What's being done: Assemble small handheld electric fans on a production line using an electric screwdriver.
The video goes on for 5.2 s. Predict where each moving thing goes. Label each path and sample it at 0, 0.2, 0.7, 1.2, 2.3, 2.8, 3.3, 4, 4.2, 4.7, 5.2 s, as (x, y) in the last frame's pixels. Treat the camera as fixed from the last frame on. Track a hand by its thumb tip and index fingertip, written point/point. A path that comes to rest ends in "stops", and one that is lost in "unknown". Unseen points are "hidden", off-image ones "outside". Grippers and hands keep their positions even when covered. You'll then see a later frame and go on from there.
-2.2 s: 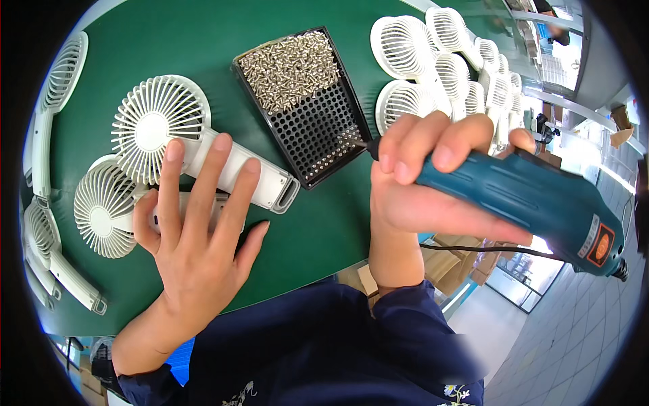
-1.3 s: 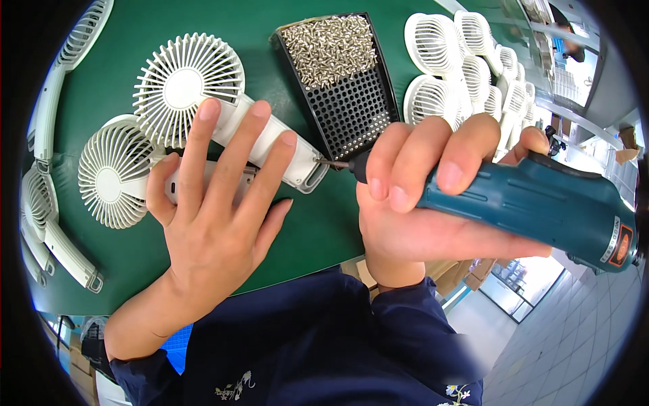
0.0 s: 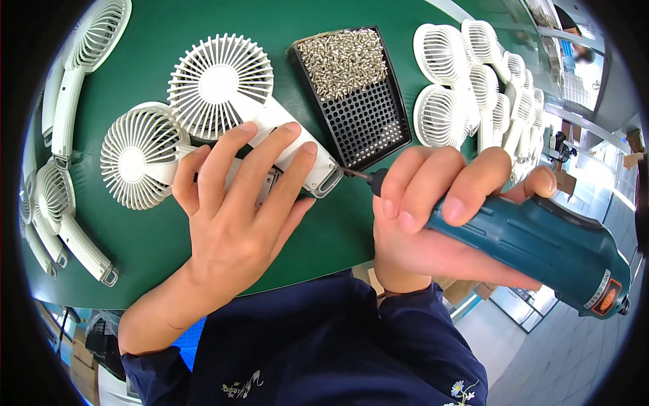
teal electric screwdriver: (507, 233) (501, 229) (496, 264) (529, 203) (524, 181) (523, 205) (473, 316) (483, 308) (521, 280) (282, 190) (302, 164)
white handheld fan: (253, 114) (253, 114) (253, 114) (253, 114) (253, 114) (253, 114) (253, 114) (253, 114) (253, 114) (254, 140) (257, 129)
right hand: (538, 291)/(557, 175) (537, 288)/(550, 168) (519, 329)/(556, 221) (548, 261)/(564, 154) (546, 235)/(551, 139) (520, 271)/(552, 144) (505, 364)/(547, 291) (503, 343)/(547, 271) (485, 314)/(477, 206) (284, 223)/(315, 190) (285, 207)/(321, 180)

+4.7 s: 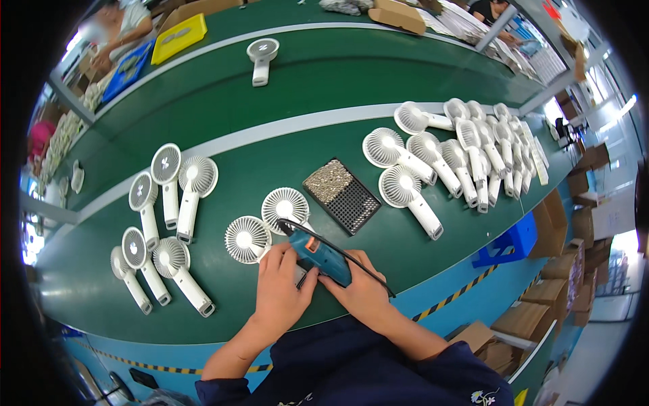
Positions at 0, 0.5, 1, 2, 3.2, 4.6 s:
teal electric screwdriver: (320, 256) (328, 239) (332, 245) (493, 185) (394, 244) (438, 177)
white handheld fan: (298, 228) (299, 224) (289, 225) (463, 155) (454, 144) (454, 144)
white handheld fan: (262, 60) (262, 60) (262, 60) (262, 60) (296, 241) (304, 218)
left hand: (311, 272)/(300, 249) (301, 247)/(284, 229) (302, 240)/(305, 225) (376, 106)/(368, 97) (298, 259)/(298, 248) (329, 265)/(323, 226)
right hand: (326, 276)/(340, 253) (324, 265)/(343, 248) (320, 272)/(320, 265) (476, 189)/(474, 197) (370, 264)/(366, 246) (468, 196)/(425, 139)

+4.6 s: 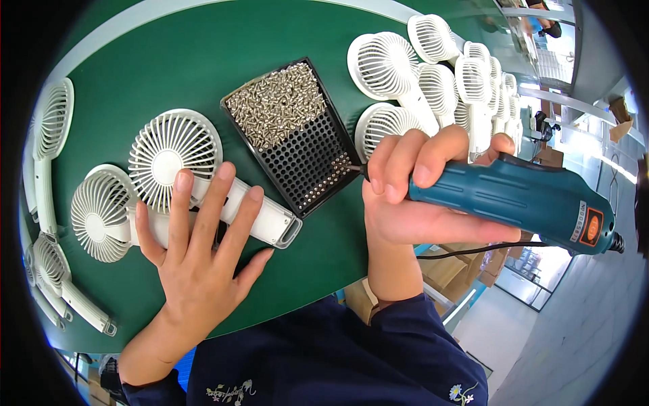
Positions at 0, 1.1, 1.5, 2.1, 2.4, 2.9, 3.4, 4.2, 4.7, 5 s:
teal electric screwdriver: (497, 195) (458, 294) (454, 268) (474, 287) (491, 221) (491, 209) (492, 213) (412, 349) (479, 298) (316, 212)
white handheld fan: (210, 189) (210, 189) (210, 189) (210, 189) (210, 189) (210, 189) (210, 189) (210, 189) (210, 189) (204, 209)
right hand: (518, 245)/(514, 124) (491, 333)/(523, 230) (492, 311)/(492, 194) (497, 331)/(542, 234) (508, 274)/(528, 163) (503, 264)/(509, 149) (501, 273)/(519, 154) (433, 383)/(449, 320) (465, 321)/(449, 252) (290, 262)/(292, 244)

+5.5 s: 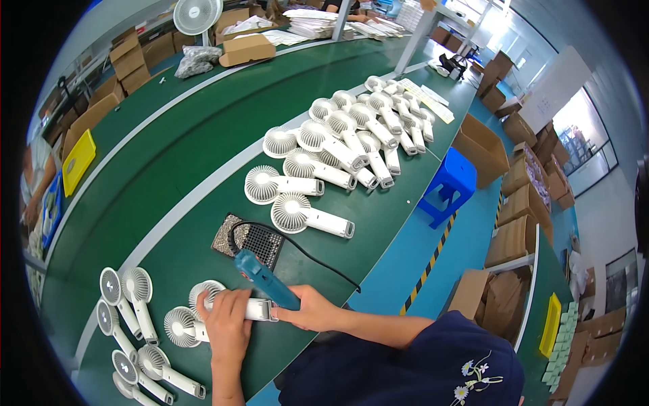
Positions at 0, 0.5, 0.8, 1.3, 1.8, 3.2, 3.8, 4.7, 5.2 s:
teal electric screwdriver: (269, 281) (287, 285) (318, 265) (470, 162) (455, 138) (308, 196) (318, 186) (283, 237) (268, 246)
white handheld fan: (199, 332) (199, 332) (199, 332) (199, 332) (199, 332) (213, 287) (221, 284) stops
white handheld fan: (231, 306) (233, 306) (265, 286) (457, 129) (437, 124) hidden hidden hidden hidden
left hand: (246, 312)/(244, 294) (254, 309)/(256, 300) (293, 291)/(296, 285) (198, 323)/(180, 317) (206, 353)/(180, 350) (238, 303)/(222, 280) (241, 297)/(228, 277) (249, 291)/(234, 274) (249, 292)/(234, 274)
right hand: (271, 312)/(278, 312) (286, 320)/(289, 316) (311, 299)/(315, 298) (461, 155)/(458, 157) (441, 138)/(440, 143) (342, 208)/(276, 174) (355, 192)/(287, 161) (305, 231)/(248, 200) (287, 241)/(233, 207)

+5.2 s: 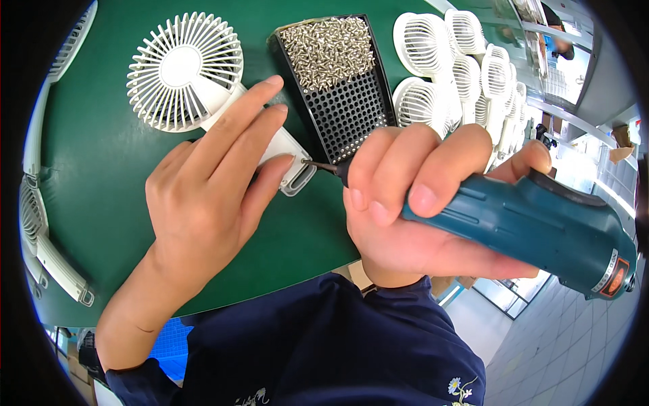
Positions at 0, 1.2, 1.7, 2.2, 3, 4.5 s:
teal electric screwdriver: (497, 221) (522, 178) (530, 194) (477, 303) (507, 280) (269, 242)
white handheld fan: (225, 107) (225, 107) (225, 107) (225, 107) (225, 107) (158, 228)
left hand: (265, 158)/(274, 111) (265, 153)/(269, 110) (271, 156)/(271, 116) (264, 154)/(274, 112) (247, 181)/(293, 126) (168, 234)/(194, 269)
right hand: (539, 276)/(559, 126) (524, 240)/(513, 136) (538, 246)/(556, 150) (497, 355)/(571, 263) (516, 320)/(544, 230) (243, 294)/(239, 263)

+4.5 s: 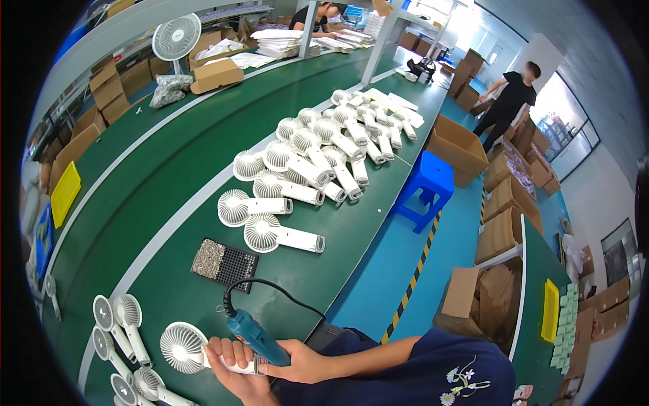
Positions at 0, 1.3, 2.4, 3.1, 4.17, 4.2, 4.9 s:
teal electric screwdriver: (259, 340) (284, 330) (392, 202) hidden (306, 268) (302, 265) (310, 263)
white handheld fan: (210, 356) (224, 340) (380, 180) (370, 178) stops
white handheld fan: (162, 393) (162, 393) (162, 393) (162, 393) (207, 388) (207, 384) (152, 298)
left hand: (202, 346)/(218, 356) (226, 330)/(240, 340) (263, 323)/(268, 314) (259, 326)/(264, 319) (223, 399)/(198, 393) (225, 396)/(200, 390) (165, 307)/(145, 305)
right hand: (261, 369)/(257, 359) (277, 356)/(276, 349) (377, 206)/(378, 211) (374, 185)/(380, 191) (319, 265)/(288, 263) (314, 265)/(285, 265) (322, 258)/(293, 255)

